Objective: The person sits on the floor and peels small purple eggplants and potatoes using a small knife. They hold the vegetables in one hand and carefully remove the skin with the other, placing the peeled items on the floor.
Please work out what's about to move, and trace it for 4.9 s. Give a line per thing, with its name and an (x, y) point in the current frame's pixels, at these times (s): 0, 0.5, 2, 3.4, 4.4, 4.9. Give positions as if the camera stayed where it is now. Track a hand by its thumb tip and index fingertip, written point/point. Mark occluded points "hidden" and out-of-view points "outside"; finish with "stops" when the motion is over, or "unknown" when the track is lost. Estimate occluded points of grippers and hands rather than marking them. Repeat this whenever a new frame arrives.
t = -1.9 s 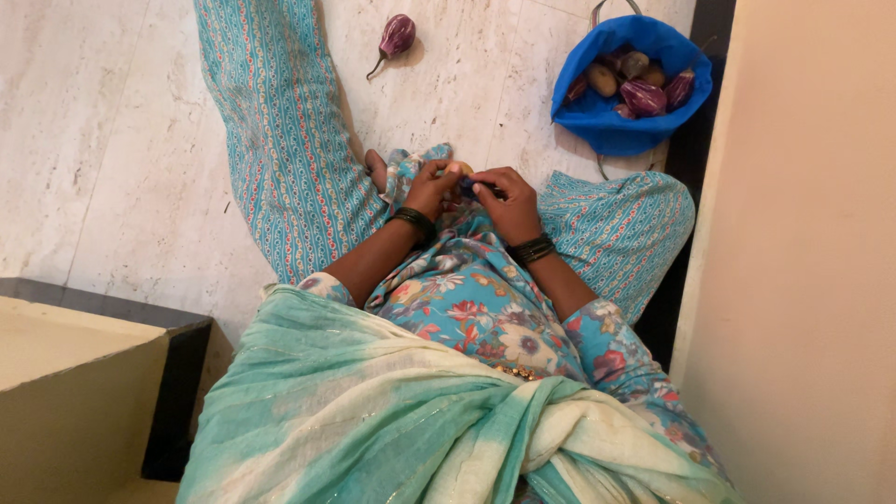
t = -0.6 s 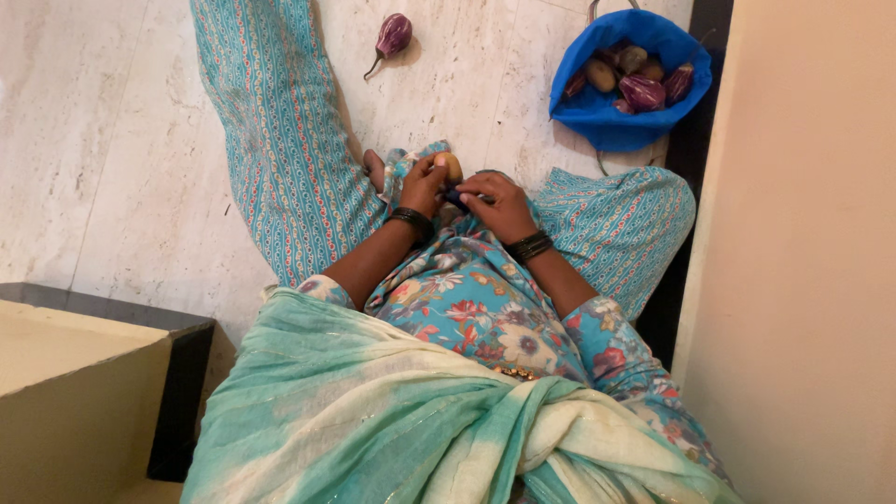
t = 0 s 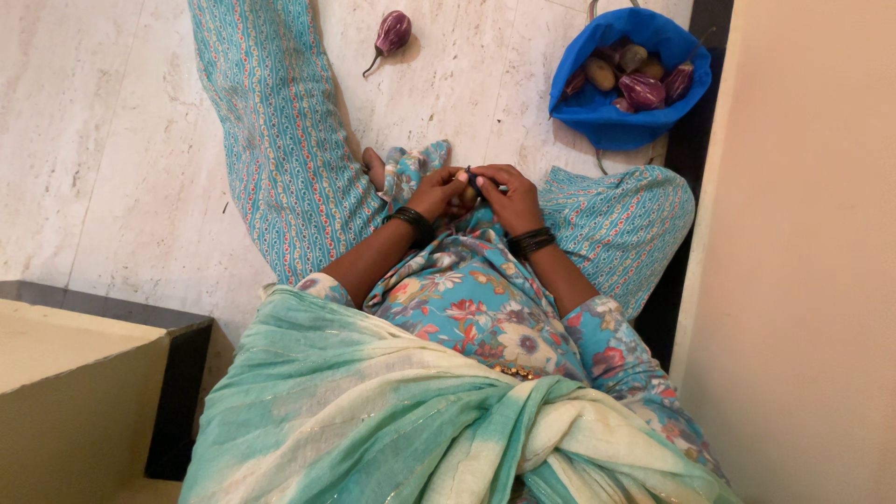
small yellow-brown potato: (466, 189) (452, 167) (472, 180) (453, 169) (462, 179) (463, 184)
left hand: (465, 174)/(472, 177) (448, 161)/(453, 161) (468, 177)/(470, 166) (450, 166)/(452, 163) (464, 171)/(464, 171) (464, 173)/(463, 173)

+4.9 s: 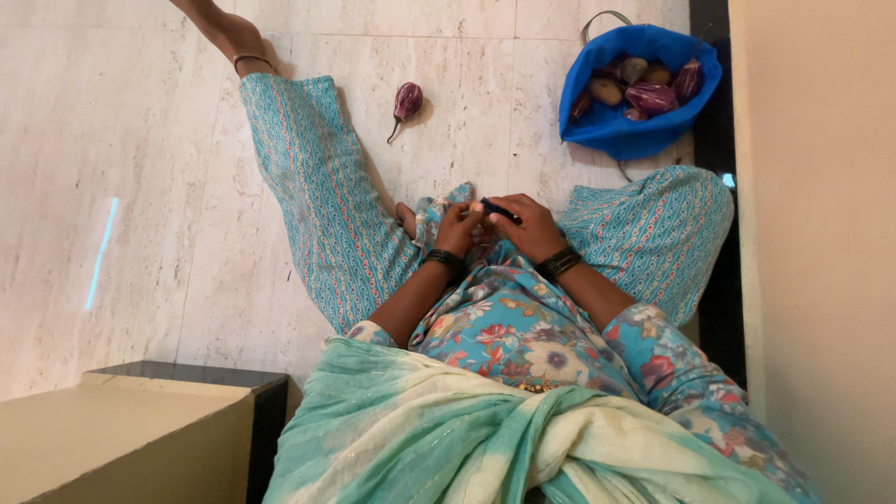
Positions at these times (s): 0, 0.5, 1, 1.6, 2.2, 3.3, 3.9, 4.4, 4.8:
small yellow-brown potato: (479, 217) (492, 225) (480, 217) (517, 218) (633, 140) outside (565, 80) (522, 89) (529, 90)
small dark blue peeler: (494, 210) (496, 208) (496, 213) (520, 205) hidden outside (578, 60) (540, 91) (546, 99)
left hand: (478, 206)/(478, 206) (486, 212)/(489, 210) (471, 210)/(468, 210) (444, 230)/(431, 213) (476, 77)/(469, 44) outside (571, 12)/outside (530, 87)/(523, 80) (529, 70)/(534, 75)
right hand: (494, 218)/(492, 201) (499, 210)/(495, 202) (484, 231)/(487, 198) (507, 230)/(506, 208) (646, 135)/(626, 114) outside (580, 60)/(566, 59) (552, 84)/(541, 77) (555, 90)/(550, 78)

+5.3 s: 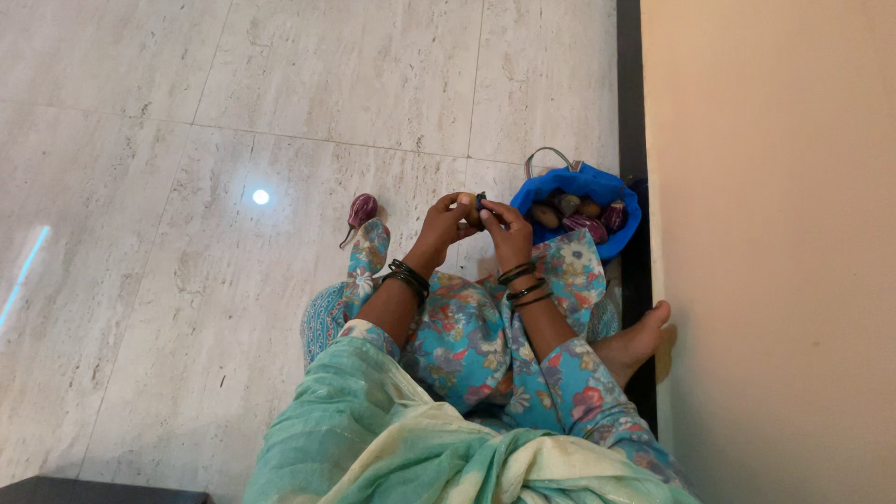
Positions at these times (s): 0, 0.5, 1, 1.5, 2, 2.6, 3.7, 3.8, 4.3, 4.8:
small yellow-brown potato: (468, 206) (468, 210) (455, 206) (473, 213) (461, 209) (450, 210) (453, 209) (456, 214) stops
small dark blue peeler: (483, 209) (481, 207) (473, 215) (484, 206) (470, 214) (465, 218) (464, 212) (465, 211) (476, 210) (468, 206)
left hand: (467, 199)/(471, 198) (465, 198)/(468, 201) (453, 197)/(453, 198) (471, 208)/(471, 204) (457, 199)/(465, 204) (445, 200)/(449, 202) (452, 201)/(459, 202) (454, 203)/(462, 206) (459, 201)/(462, 201) (456, 196)/(465, 211)
right hand: (484, 213)/(485, 202) (485, 212)/(483, 198) (477, 215)/(473, 201) (489, 208)/(483, 198) (479, 219)/(470, 205) (470, 223)/(466, 205) (470, 223)/(463, 210) (474, 221)/(466, 208) stops

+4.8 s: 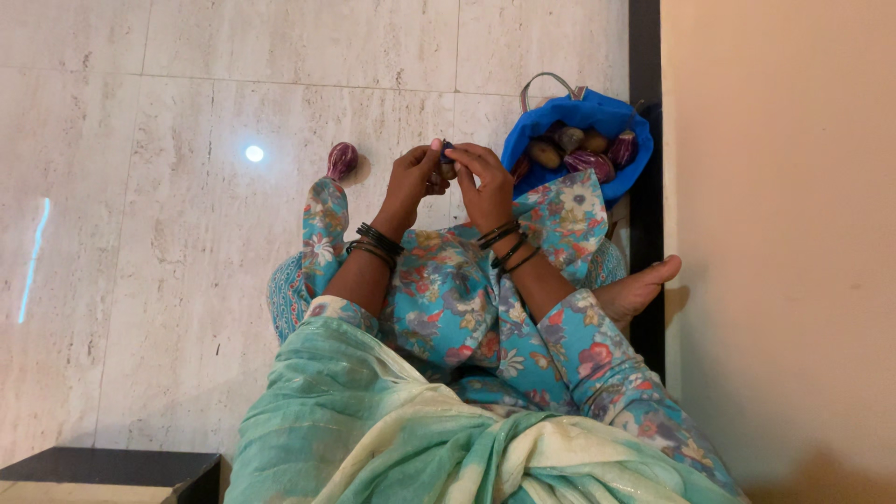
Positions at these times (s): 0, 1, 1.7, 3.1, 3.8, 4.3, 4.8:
small yellow-brown potato: (445, 162) (448, 165) (427, 145) (436, 145) (444, 145) (450, 161) (439, 141)
left hand: (435, 142)/(447, 157) (436, 140)/(451, 158) (417, 135)/(423, 138) (425, 137)/(440, 137) (434, 142)/(433, 132) (443, 151)/(448, 148) (437, 144)/(434, 129)
right hand: (459, 163)/(451, 150) (464, 161)/(453, 148) (452, 171)/(443, 154) (446, 165)/(439, 148) (468, 149)/(464, 132) stops

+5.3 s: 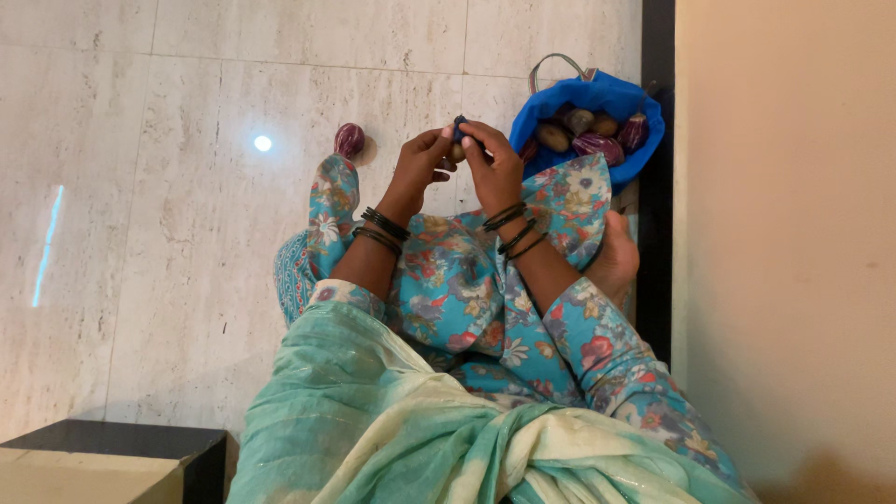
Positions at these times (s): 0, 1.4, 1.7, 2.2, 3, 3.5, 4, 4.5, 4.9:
small yellow-brown potato: (456, 148) (461, 137) (440, 118) (464, 139) (461, 145) (443, 131) (455, 136) (441, 134) (450, 144)
left hand: (447, 131)/(458, 137) (454, 131)/(461, 121) (433, 120)/(445, 109) (457, 134)/(464, 125) (456, 138)/(458, 133) (437, 125)/(443, 120) (449, 131)/(445, 118) (434, 121)/(450, 132) (443, 125)/(455, 140)
right hand: (466, 141)/(465, 126) (478, 127)/(477, 112) (458, 141)/(454, 124) (480, 125)/(475, 113) (476, 135)/(469, 124) (466, 142)/(463, 126) (478, 130)/(469, 120) (458, 140)/(454, 125) (455, 131)/(453, 116)

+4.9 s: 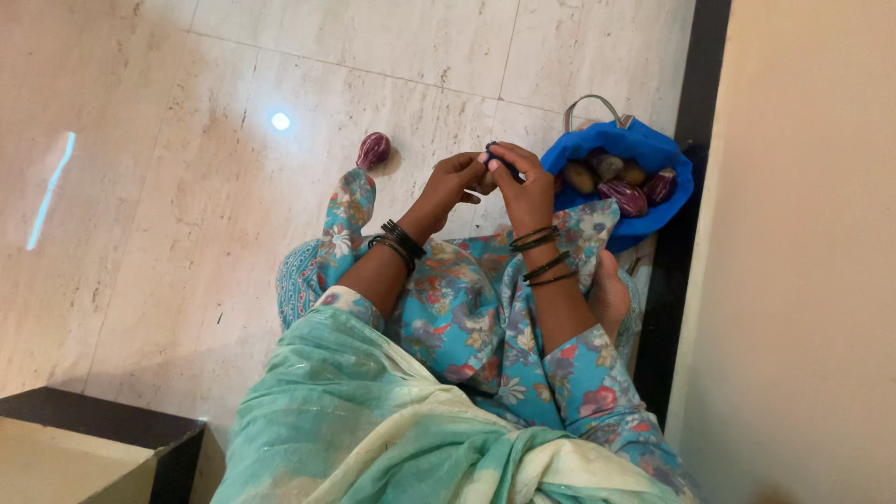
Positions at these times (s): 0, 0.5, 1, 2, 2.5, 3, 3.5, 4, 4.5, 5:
small yellow-brown potato: (486, 174) (481, 152) (482, 177) (479, 171) (482, 172) (474, 171) (472, 163) (483, 179) (476, 164) (490, 183)
left hand: (483, 155)/(491, 171) (473, 148)/(478, 138) (476, 160)/(488, 168) (480, 168)/(484, 159) (474, 167)/(479, 155) (472, 157)/(480, 159) (475, 158)/(469, 153) (480, 157)/(484, 166) (472, 156)/(471, 149) (485, 166)/(491, 169)

